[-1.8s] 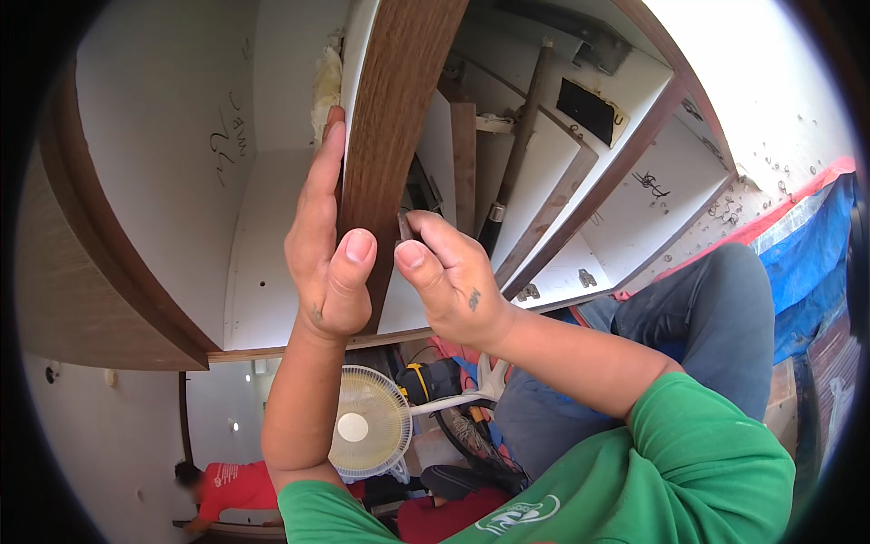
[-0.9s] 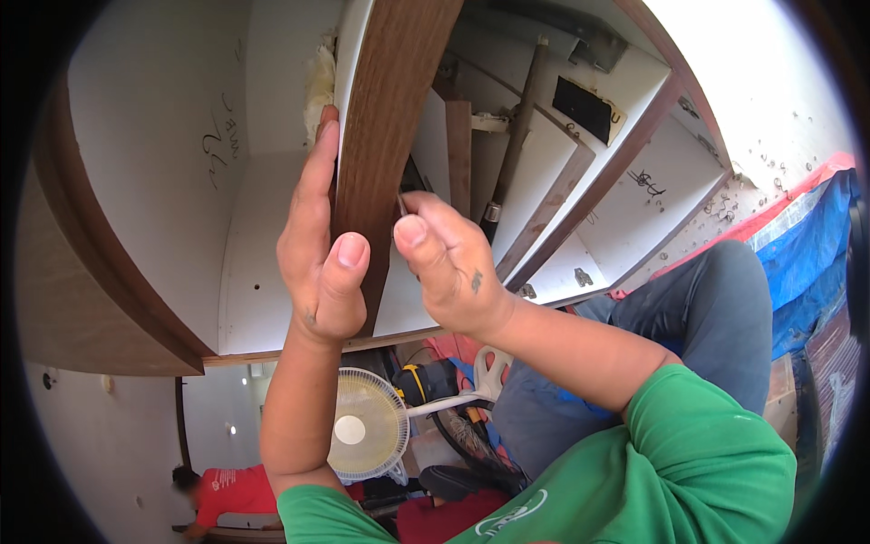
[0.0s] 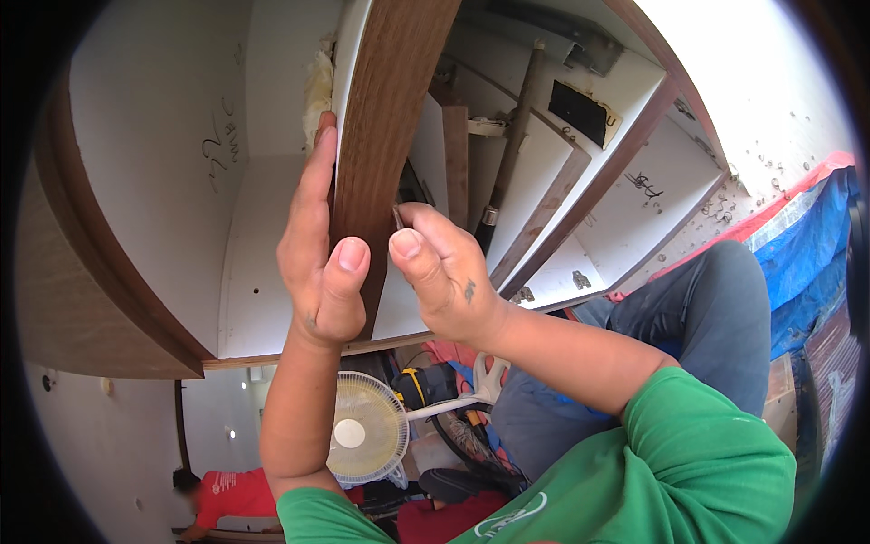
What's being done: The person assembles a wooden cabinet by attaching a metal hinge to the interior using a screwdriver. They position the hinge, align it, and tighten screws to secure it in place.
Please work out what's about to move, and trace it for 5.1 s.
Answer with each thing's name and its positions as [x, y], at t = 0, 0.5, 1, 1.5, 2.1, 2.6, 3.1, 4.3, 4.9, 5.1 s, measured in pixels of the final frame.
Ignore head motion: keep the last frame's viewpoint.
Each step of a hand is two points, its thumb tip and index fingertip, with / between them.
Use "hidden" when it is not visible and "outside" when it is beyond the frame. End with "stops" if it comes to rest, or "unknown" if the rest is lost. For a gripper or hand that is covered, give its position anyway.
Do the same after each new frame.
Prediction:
flat MaxSell plane blade: [398, 218] [399, 212] [399, 214] [404, 187] [405, 180] [408, 175] [408, 168] [496, 257] [625, 313] [608, 351]
right hand: [397, 244]/[390, 243] [399, 219]/[389, 231] [397, 228]/[389, 228] [403, 199]/[396, 214] [403, 206]/[398, 220] [406, 204]/[397, 220] [414, 174]/[407, 213] [450, 254]/[427, 170] [595, 280]/[583, 257] [573, 331]/[550, 278]

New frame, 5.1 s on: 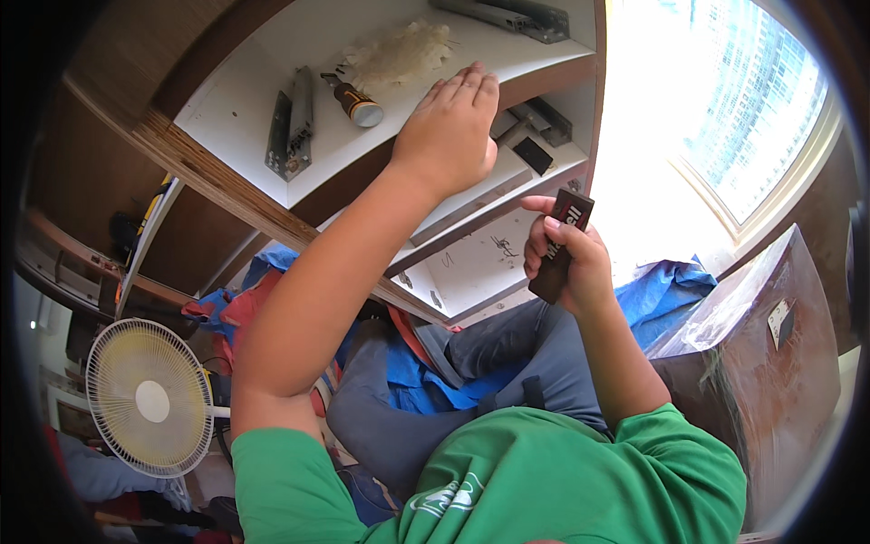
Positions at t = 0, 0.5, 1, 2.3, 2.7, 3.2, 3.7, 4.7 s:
flat MaxSell plane blade: [560, 245] [531, 291] [559, 271] [555, 292] [549, 292] [544, 255] [489, 223] [524, 169]
left hand: [489, 124]/[493, 80] [489, 239]/[508, 248] [473, 266]/[474, 248] [351, 220]/[385, 220] [428, 247]/[450, 272] [498, 281]/[497, 258] [489, 217]/[492, 197] [485, 145]/[505, 144]
right hand: [551, 222]/[528, 203] [518, 285]/[499, 297] [565, 230]/[526, 242] [549, 261]/[528, 266] [538, 267]/[520, 272] [526, 245]/[517, 234] [496, 243]/[485, 196] [524, 205]/[533, 157]

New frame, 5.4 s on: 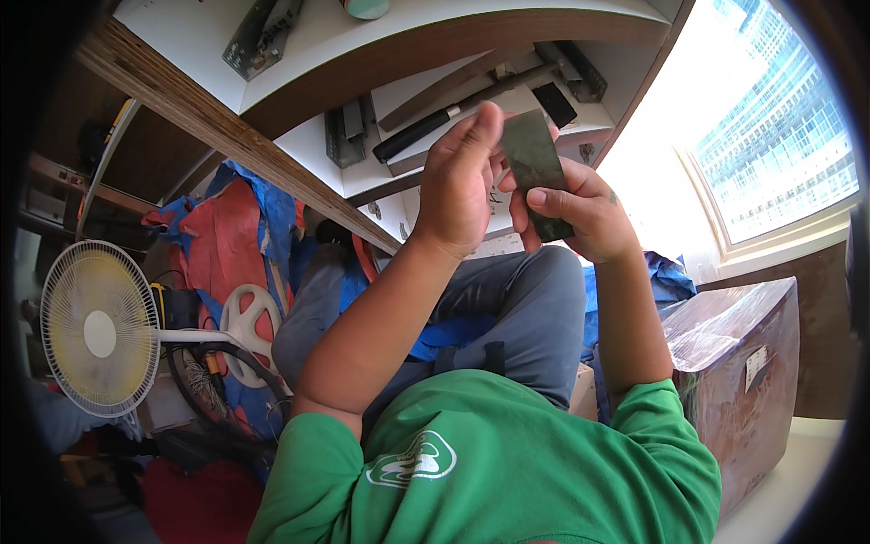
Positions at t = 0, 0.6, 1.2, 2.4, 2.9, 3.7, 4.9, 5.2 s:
flat MaxSell plane blade: [537, 174] [534, 187] [521, 177] [525, 198] [528, 100] [558, 70] [567, 68] [558, 66]
left hand: [470, 99]/[530, 119] [435, 177]/[447, 175] [399, 257]/[421, 274] outside [485, 146]/[494, 123] [560, 47]/[587, 77] [565, 55]/[578, 65] [562, 56]/[576, 65]
right hand: [534, 193]/[509, 184] [526, 201]/[503, 194] [514, 185]/[505, 168] [523, 215]/[512, 195] [528, 130]/[527, 82] [559, 88]/[557, 62] [573, 83]/[565, 59] [569, 82]/[560, 60]

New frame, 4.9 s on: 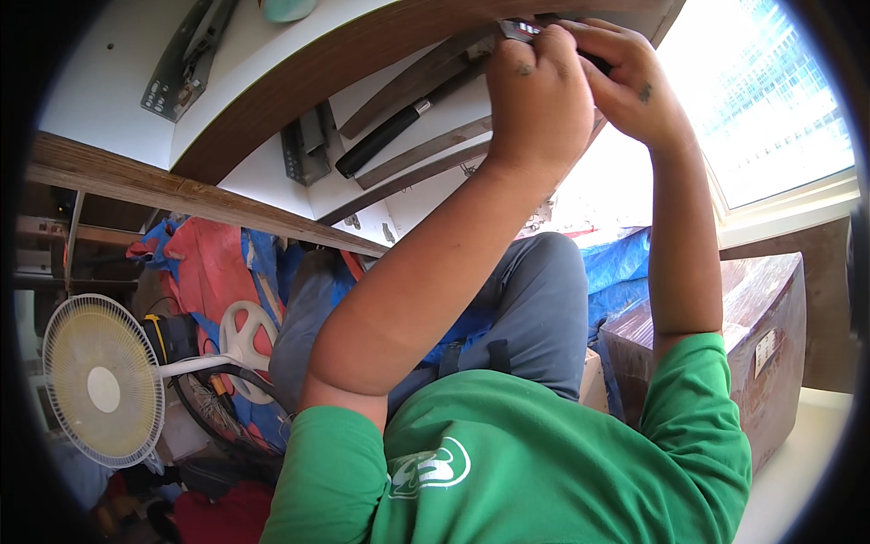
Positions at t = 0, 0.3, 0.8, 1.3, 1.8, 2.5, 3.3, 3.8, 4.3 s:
flat MaxSell plane blade: [555, 44] [543, 42] [552, 43] [535, 44] [531, 53] [555, 39] [486, 53] [554, 41] [489, 55]
left hand: [552, 29]/[568, 40] [549, 31]/[565, 40] [551, 34]/[564, 41] [533, 32]/[544, 43] [502, 28]/[542, 36] [576, 29]/[601, 82] [513, 29]/[555, 67] [565, 32]/[599, 78] [518, 38]/[554, 77]
right hand: [563, 61]/[550, 32] [558, 60]/[544, 34] [555, 54]/[539, 27] [540, 60]/[527, 31] [554, 89]/[575, 36] [602, 29]/[617, 73] [555, 24]/[566, 60] [603, 38]/[603, 55] [560, 40]/[571, 77]

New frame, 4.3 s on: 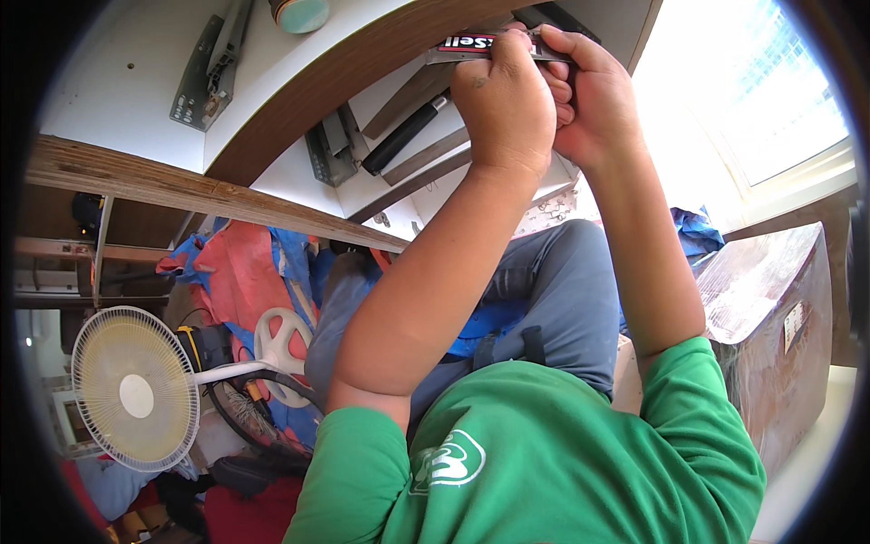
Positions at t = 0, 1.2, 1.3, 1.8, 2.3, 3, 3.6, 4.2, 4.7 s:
flat MaxSell plane blade: [495, 48] [514, 46] [525, 41] [550, 32] [495, 48] [561, 58] [656, 100] [653, 107] [635, 107]
left hand: [519, 30]/[558, 62] [533, 32]/[569, 76] [551, 29]/[585, 73] [558, 22]/[590, 69] [516, 30]/[551, 54] [569, 71]/[570, 74] [481, 22]/[492, 20] [394, 69]/[405, 64] [393, 77]/[412, 71]
right hand: [559, 27]/[575, 61] [568, 32]/[587, 66] [582, 30]/[599, 67] [594, 26]/[609, 61] [558, 30]/[579, 69] [619, 53]/[632, 97] [690, 124]/[683, 155] [687, 124]/[682, 162] [677, 120]/[669, 160]

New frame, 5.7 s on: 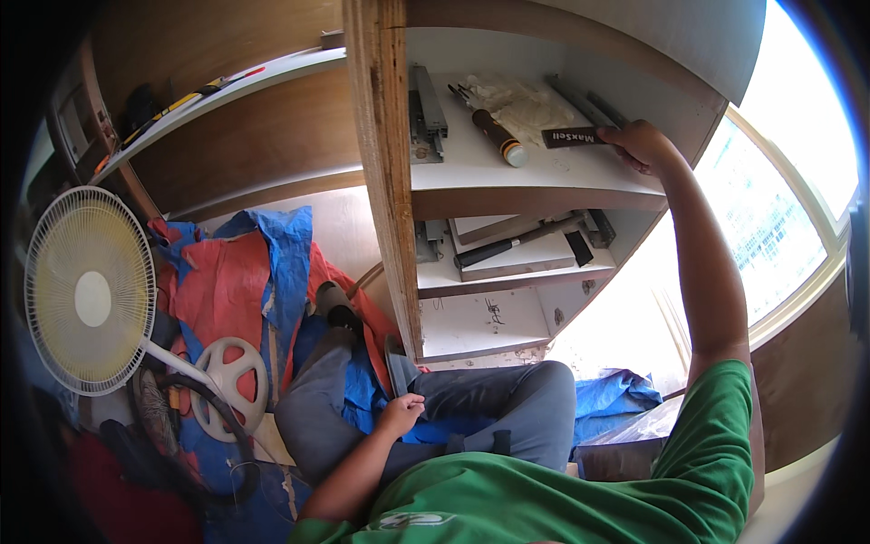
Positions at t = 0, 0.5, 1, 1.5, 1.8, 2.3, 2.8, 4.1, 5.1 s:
chisel with black and yellow handle: [483, 120] [484, 120] [590, 224] [571, 300] [619, 305] [621, 303] [543, 368] [531, 436] [564, 460]
black chisel tip cap: [455, 91] [456, 91] [512, 120] [459, 228] [493, 130] [499, 151] [499, 151] hidden hidden
left hand: [419, 408]/[421, 401] [421, 411]/[425, 404] [468, 333]/[474, 309] [490, 228]/[514, 212] [499, 147]/[494, 118] [492, 137]/[509, 108] [480, 373]/[482, 360] [456, 443]/[445, 433] [464, 448]/[454, 439]
right hand: [606, 132]/[617, 146] [481, 129]/[501, 130] [625, 279]/[609, 240] [621, 354]/[612, 312] [634, 347]/[629, 317] [634, 345]/[631, 316] [556, 394]/[557, 377] [533, 432]/[523, 430] [564, 447]/[553, 444]

